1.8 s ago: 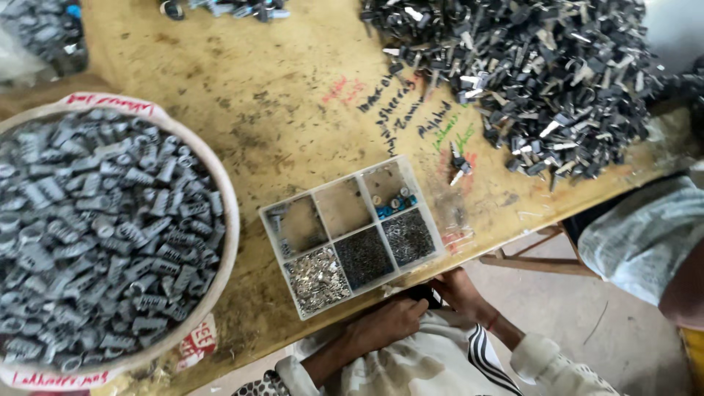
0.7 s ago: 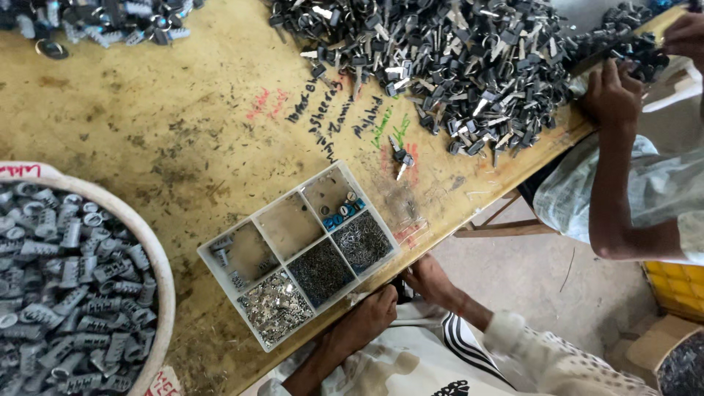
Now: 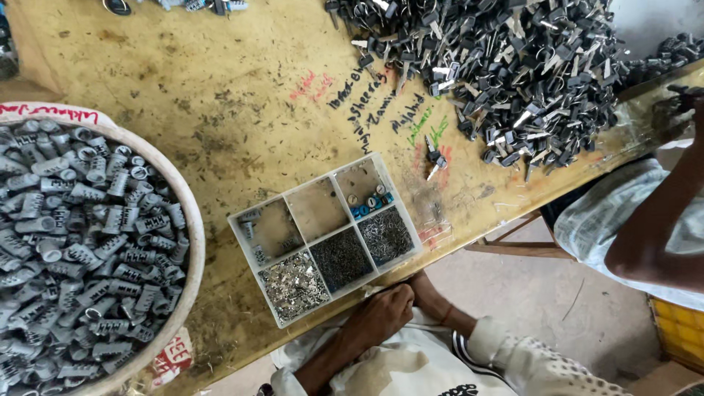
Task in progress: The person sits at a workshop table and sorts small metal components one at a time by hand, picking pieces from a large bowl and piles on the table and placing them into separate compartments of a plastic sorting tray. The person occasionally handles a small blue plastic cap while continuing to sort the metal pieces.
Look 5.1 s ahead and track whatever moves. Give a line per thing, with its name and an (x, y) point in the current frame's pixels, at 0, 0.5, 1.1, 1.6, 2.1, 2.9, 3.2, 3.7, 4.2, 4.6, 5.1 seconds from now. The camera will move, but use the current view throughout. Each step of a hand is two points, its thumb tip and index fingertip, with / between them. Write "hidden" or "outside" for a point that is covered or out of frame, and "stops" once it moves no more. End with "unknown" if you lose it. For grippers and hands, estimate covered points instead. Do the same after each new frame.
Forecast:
left hand: (409, 305)/(404, 300) (410, 302)/(406, 298) (409, 309)/(405, 303) (407, 309)/(405, 301) (407, 300)/(406, 293) (351, 281)/(391, 272) (354, 273)/(390, 263) (360, 263)/(393, 252) (364, 262)/(398, 256) (383, 258)/(416, 254) (369, 261)/(398, 254)
right hand: (383, 261)/(374, 248) (388, 250)/(372, 250) (375, 286)/(363, 268) (387, 283)/(382, 267) (406, 272)/(402, 259) (408, 258)/(399, 237) (408, 270)/(399, 252) (411, 283)/(406, 253) (416, 279)/(399, 260) (415, 272)/(404, 248) (412, 286)/(405, 278)

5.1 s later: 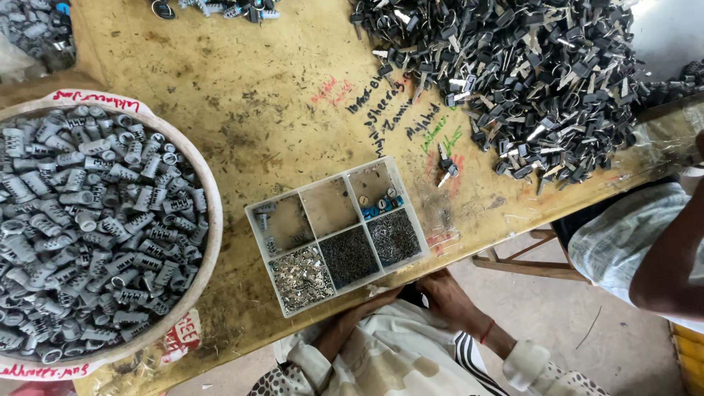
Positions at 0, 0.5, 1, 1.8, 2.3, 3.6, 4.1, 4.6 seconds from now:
tiny silver metal piece: hidden hidden hidden (384, 294) (364, 281) (359, 289) (362, 290) (349, 270)
left hand: (376, 266)/(404, 261) (389, 270)/(407, 257) (419, 307)/(425, 288) (389, 306)/(390, 301) (360, 286)/(365, 282) (350, 286)/(352, 282) (352, 284)/(354, 280) (342, 271)/(347, 266)
right hand: (417, 294)/(411, 286) (425, 310)/(421, 307) (422, 290)/(417, 282) (391, 300)/(385, 282) (372, 286)/(367, 267) (387, 252)/(388, 240) (394, 247)/(396, 238) (359, 279)/(359, 265)

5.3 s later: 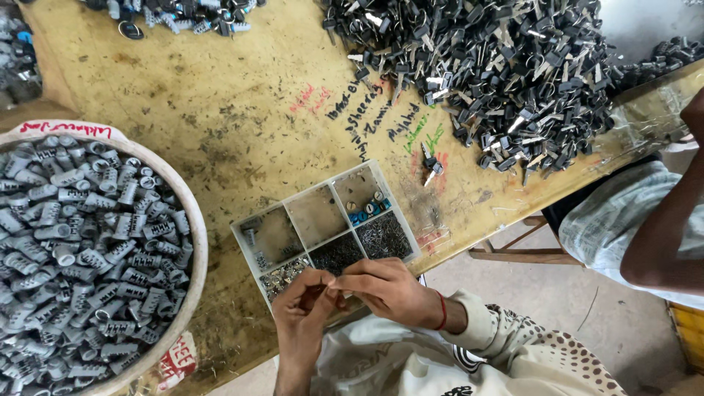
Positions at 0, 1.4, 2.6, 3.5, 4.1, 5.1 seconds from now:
gray slotted lock cylinder: (289, 247) hidden hidden (288, 239) (353, 267) (355, 259)
tiny silver metal piece: (331, 286) (328, 288) (338, 285) (361, 286) (346, 277) (350, 268)
left hand: (332, 287)/(335, 283) (327, 289)/(332, 287) (334, 291)/(338, 287) (360, 294)/(362, 286) (340, 282)/(345, 276) (345, 273)/(348, 274)
right hand: (349, 289)/(337, 282) (336, 289)/(329, 273) (348, 280)/(338, 269) (292, 243)/(295, 231) (370, 273)/(342, 249) (368, 249)/(342, 245)

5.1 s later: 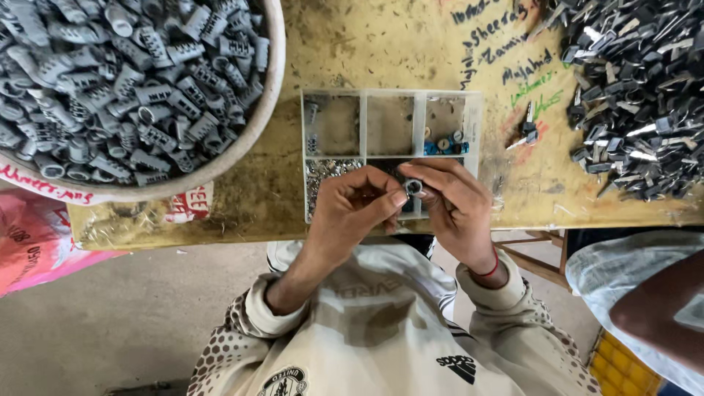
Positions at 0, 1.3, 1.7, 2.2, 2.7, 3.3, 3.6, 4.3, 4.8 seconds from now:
pair of black-headed keys: (527, 130) (527, 130) (527, 130) (527, 130) (527, 130) (527, 130) (527, 130) (507, 153) (515, 154)
gray slotted lock cylinder: (414, 187) (376, 183) (373, 188) (381, 192) (379, 193) (377, 194) (360, 199) stops
small blue cap: hidden hidden hidden (474, 123) (442, 147) (399, 180) (376, 197) stops
left hand: (397, 196)/(398, 198) (376, 188)/(375, 174) (376, 188)/(377, 179) (381, 194)/(381, 190) (373, 209)/(394, 188) (367, 205)/(377, 176) (374, 201)/(379, 185) stops
right hand: (427, 184)/(410, 167) (440, 143)/(432, 128) (422, 139)/(423, 114) (474, 137)/(485, 114) (435, 183)/(432, 165) (388, 202)/(388, 188) (441, 184)/(434, 169) (491, 146)/(507, 136) (501, 161)/(512, 144)

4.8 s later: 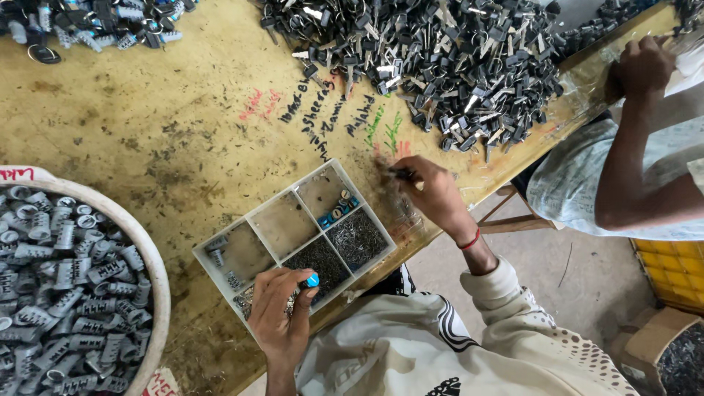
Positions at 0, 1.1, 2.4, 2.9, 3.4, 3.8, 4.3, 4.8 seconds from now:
pair of black-headed keys: (403, 173) (329, 281) (386, 186) stops
gray slotted lock cylinder: (301, 289) (301, 300) (364, 170) stops
small blue cap: (311, 280) (311, 291) (369, 177) stops
tiny silver metal piece: hidden hidden hidden hidden (299, 287) (302, 265) (309, 262) (319, 259)
left hand: (315, 284)/(305, 270) (312, 295)/(304, 282) (275, 308)/(268, 304) (281, 307)/(271, 307) (299, 293)/(294, 284) (303, 271)/(296, 263) (307, 269)/(305, 260) (312, 271)/(309, 260)
right hand: (400, 182)/(398, 166) (338, 282)/(319, 265) (320, 274)/(313, 264) (326, 280)/(320, 270) (316, 271)/(316, 262) (323, 271)/(319, 256) (332, 254)/(325, 248) (328, 258)/(317, 262)

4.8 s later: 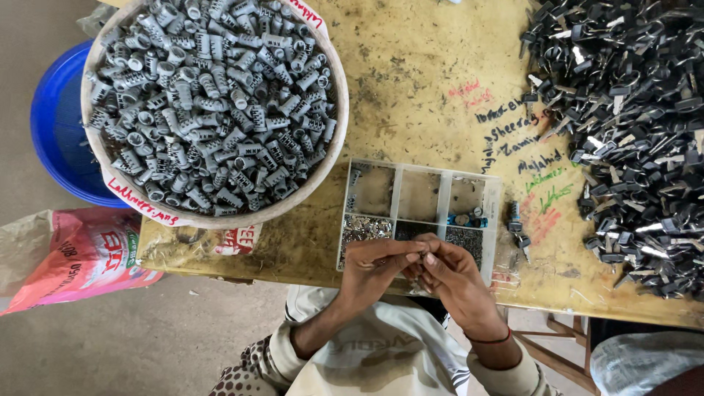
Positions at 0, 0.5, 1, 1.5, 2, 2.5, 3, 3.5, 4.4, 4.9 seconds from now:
gray slotted lock cylinder: (351, 202) (351, 202) (351, 202) (351, 202) (351, 202) (351, 202) (351, 202) (365, 207) (421, 274) (427, 280)
tiny silver metal piece: (424, 252) (419, 259) (411, 260) (416, 269) (420, 265) (413, 277) (410, 286) (407, 294) (415, 279) hidden
left hand: (412, 256)/(419, 246) (410, 261)/(412, 252) (405, 261)/(407, 255) (412, 269)/(412, 262) (412, 264)/(415, 260) (409, 279)/(412, 276) (403, 288)/(408, 285) (401, 292)/(403, 289) (413, 279)/(409, 281) (406, 290)/(400, 278)
right hand: (429, 257)/(416, 252) (426, 261)/(432, 245) (451, 265)/(453, 259) (455, 265)/(457, 260) (429, 269)/(428, 269) (419, 288)/(424, 273) (417, 294)/(419, 274) (374, 220)/(379, 206) (443, 277)/(423, 264) (433, 301)/(438, 272)

